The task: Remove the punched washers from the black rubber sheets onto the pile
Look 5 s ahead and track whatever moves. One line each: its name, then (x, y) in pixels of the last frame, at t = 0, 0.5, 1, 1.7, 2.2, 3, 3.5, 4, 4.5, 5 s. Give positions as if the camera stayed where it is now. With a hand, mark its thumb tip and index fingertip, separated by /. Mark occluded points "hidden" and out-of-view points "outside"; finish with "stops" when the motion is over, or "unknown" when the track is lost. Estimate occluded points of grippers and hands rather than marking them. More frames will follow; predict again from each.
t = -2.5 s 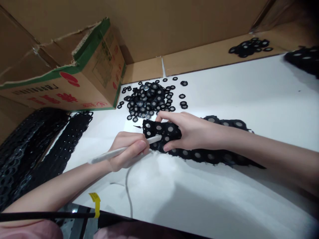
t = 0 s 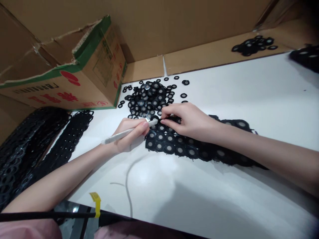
white pen-shaped tool: (130, 132) (129, 130) (132, 134) (125, 133) (126, 135) (122, 137) (123, 137) (123, 142) stops
left hand: (148, 122)/(141, 138) (146, 121)/(142, 137) (151, 125)/(143, 140) (144, 123)/(141, 141) (147, 127)/(139, 144) (141, 129)/(148, 143) (144, 132)/(146, 149) (143, 135)/(148, 150) (141, 138)/(144, 155) (144, 138)/(142, 158)
right hand: (164, 121)/(166, 125) (167, 120)/(168, 125) (167, 121)/(168, 124) (161, 130)/(163, 126) (160, 132)/(160, 124) (162, 138)/(167, 126) (161, 138)/(157, 124) (159, 148)/(152, 121) stops

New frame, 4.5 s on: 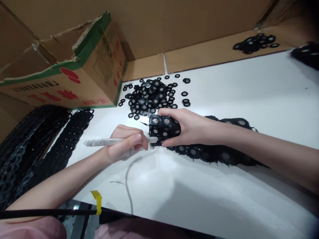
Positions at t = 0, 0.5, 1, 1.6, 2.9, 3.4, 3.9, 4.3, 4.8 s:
white pen-shaped tool: (121, 141) (122, 140) (117, 131) (122, 131) (118, 138) (119, 139) (112, 141) (116, 140) (116, 139)
left hand: (142, 135)/(145, 153) (145, 136)/(143, 156) (135, 125)/(137, 145) (139, 120)/(144, 135) (140, 127)/(141, 144) (143, 131)/(140, 149) (135, 131)/(136, 149) (140, 131)/(137, 150) (140, 131)/(139, 149)
right hand: (162, 144)/(153, 120) (162, 145)/(152, 121) (158, 129)/(160, 125) (160, 122)/(162, 124) (158, 134)/(163, 131) (158, 135)/(162, 131) (158, 137)/(161, 124) (159, 137)/(162, 125) (159, 138)/(160, 125)

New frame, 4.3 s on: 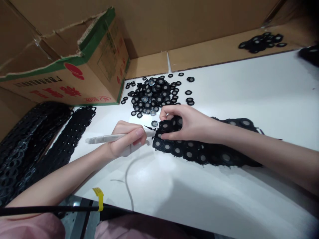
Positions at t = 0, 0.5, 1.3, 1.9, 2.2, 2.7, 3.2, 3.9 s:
white pen-shaped tool: (120, 137) (120, 136) (119, 138) (119, 139) (120, 139) (122, 136) (93, 123) hidden
black rubber sheet with punched washers: (208, 142) (208, 142) (208, 143) (208, 143) (207, 143) (207, 143) (209, 142) (211, 148)
left hand: (144, 128)/(140, 147) (144, 129)/(142, 147) (142, 130)/(144, 146) (144, 131)/(141, 148) (145, 131)/(137, 149) (147, 133)/(135, 151) (114, 112)/(120, 115) (108, 134)/(118, 122)
right hand: (162, 135)/(166, 124) (162, 136)/(163, 123) (160, 140)/(160, 121) (161, 139)/(161, 121) (161, 140)/(162, 122) (161, 140)/(163, 122) (161, 139)/(162, 122) (153, 132)/(148, 115)

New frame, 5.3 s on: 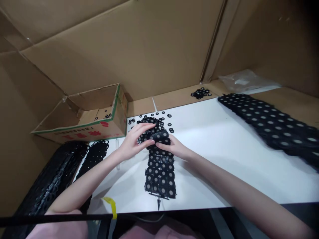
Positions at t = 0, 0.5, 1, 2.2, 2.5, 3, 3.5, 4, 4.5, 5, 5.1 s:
left hand: (153, 142)/(156, 129) (163, 139)/(168, 130) (162, 134)/(167, 132) (156, 114)/(156, 119) (151, 115)/(151, 117) (160, 133)/(163, 129) (163, 131)/(164, 132) (163, 128)/(164, 134) (163, 129)/(162, 133) (147, 110)/(150, 114) (149, 114)/(151, 116)
right hand: (155, 145)/(152, 139) (159, 139)/(162, 145) (160, 138)/(165, 145) (160, 137)/(167, 143) (161, 137)/(161, 138) (161, 136)/(164, 134) (159, 137)/(162, 142) (159, 138)/(164, 142) (158, 139)/(163, 144) (158, 140)/(161, 142) (159, 138)/(161, 140)

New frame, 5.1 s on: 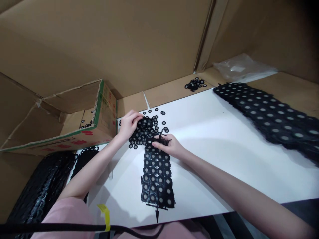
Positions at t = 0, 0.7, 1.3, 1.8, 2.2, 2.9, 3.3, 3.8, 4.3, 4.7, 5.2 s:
left hand: (140, 115)/(142, 117) (149, 128)/(151, 124) (157, 132)/(158, 136) (140, 113)/(142, 115) (149, 133)/(152, 125) (155, 134)/(159, 133) (151, 134)/(157, 136) (157, 134)/(155, 133) (143, 114)/(144, 114) (156, 131)/(159, 124) (163, 137)/(167, 133)
right hand: (152, 143)/(154, 144) (154, 138)/(159, 143) (152, 141)/(165, 147) (151, 144)/(158, 147) (153, 144)/(157, 143) (152, 141)/(155, 143) (152, 141)/(153, 142) (151, 143)/(155, 142) (152, 142)/(157, 139) (154, 141)/(154, 137) (155, 140)/(159, 142)

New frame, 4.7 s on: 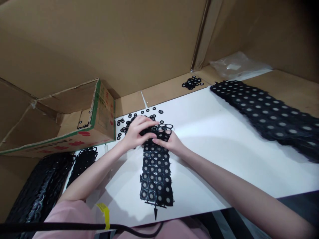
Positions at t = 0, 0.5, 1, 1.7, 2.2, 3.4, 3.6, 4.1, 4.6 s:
left hand: (154, 130)/(157, 123) (162, 136)/(165, 131) (161, 129)/(161, 133) (158, 127)/(162, 132) (141, 111)/(144, 113) (158, 130)/(160, 132) (162, 131)/(165, 131) (159, 127)/(162, 132) (147, 115)/(151, 115)
right hand: (152, 140)/(152, 136) (153, 139)/(158, 141) (150, 140)/(155, 143) (152, 139)/(156, 142) (154, 138)/(153, 137) (152, 139)/(158, 139) (152, 138)/(157, 138) (151, 139)/(157, 141) (151, 140)/(152, 136)

